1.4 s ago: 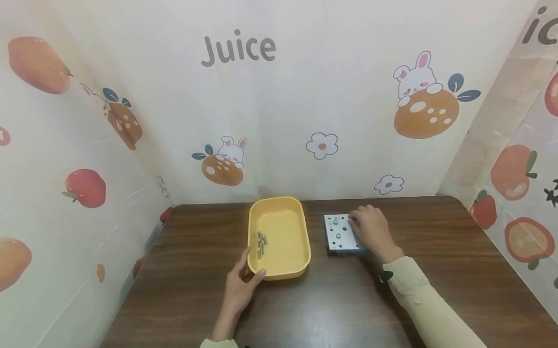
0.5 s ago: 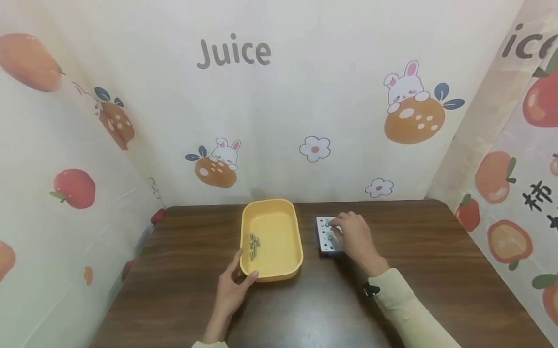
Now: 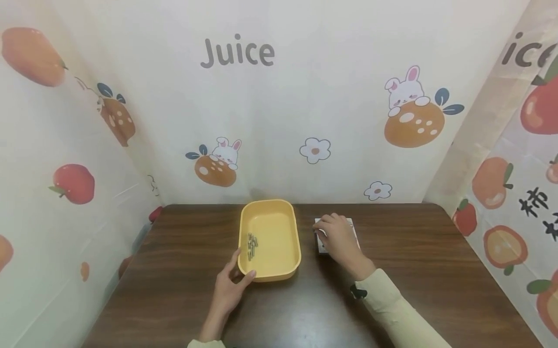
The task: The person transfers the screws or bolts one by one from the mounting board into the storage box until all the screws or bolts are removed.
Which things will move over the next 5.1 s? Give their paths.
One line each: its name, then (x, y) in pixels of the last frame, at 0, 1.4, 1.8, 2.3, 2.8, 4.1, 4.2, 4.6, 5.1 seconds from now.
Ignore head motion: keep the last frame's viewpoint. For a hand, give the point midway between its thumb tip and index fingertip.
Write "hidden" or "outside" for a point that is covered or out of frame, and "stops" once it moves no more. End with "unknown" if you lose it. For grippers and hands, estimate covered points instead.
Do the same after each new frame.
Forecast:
small metal screw: (316, 231) (280, 226) (275, 228) (269, 231) (264, 235) (262, 242) stops
right hand: (315, 231) (278, 226) (274, 226) (271, 230) (270, 234) (266, 236) stops

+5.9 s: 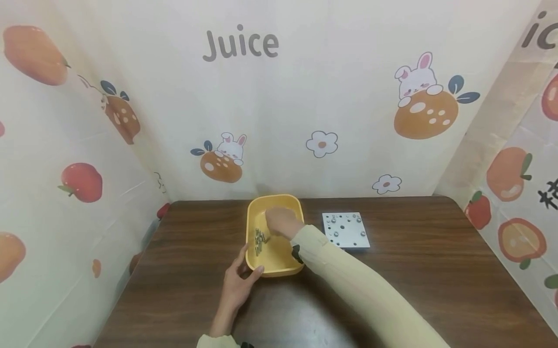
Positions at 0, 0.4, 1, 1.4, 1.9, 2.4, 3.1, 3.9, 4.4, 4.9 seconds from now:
right hand: (275, 229) (276, 229) (289, 223) (308, 219) (327, 222) (343, 225) (349, 224) (353, 220) (354, 216) (354, 215)

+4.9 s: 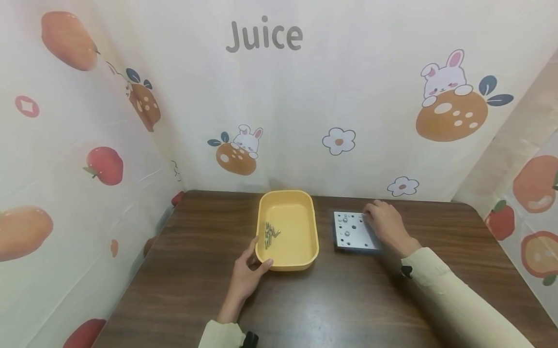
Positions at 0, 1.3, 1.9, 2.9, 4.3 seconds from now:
small metal screw: hidden (345, 213) (325, 215) (297, 222) (280, 232)
right hand: (368, 215) (346, 213) (325, 216) (296, 219) (284, 224)

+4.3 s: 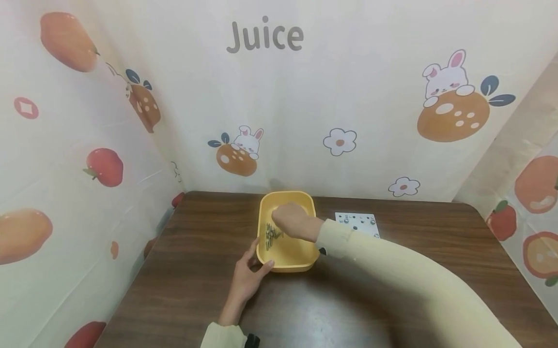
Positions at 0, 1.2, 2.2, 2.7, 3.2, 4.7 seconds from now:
right hand: (285, 225) (276, 230) (272, 234) (282, 230) (289, 229) (329, 243)

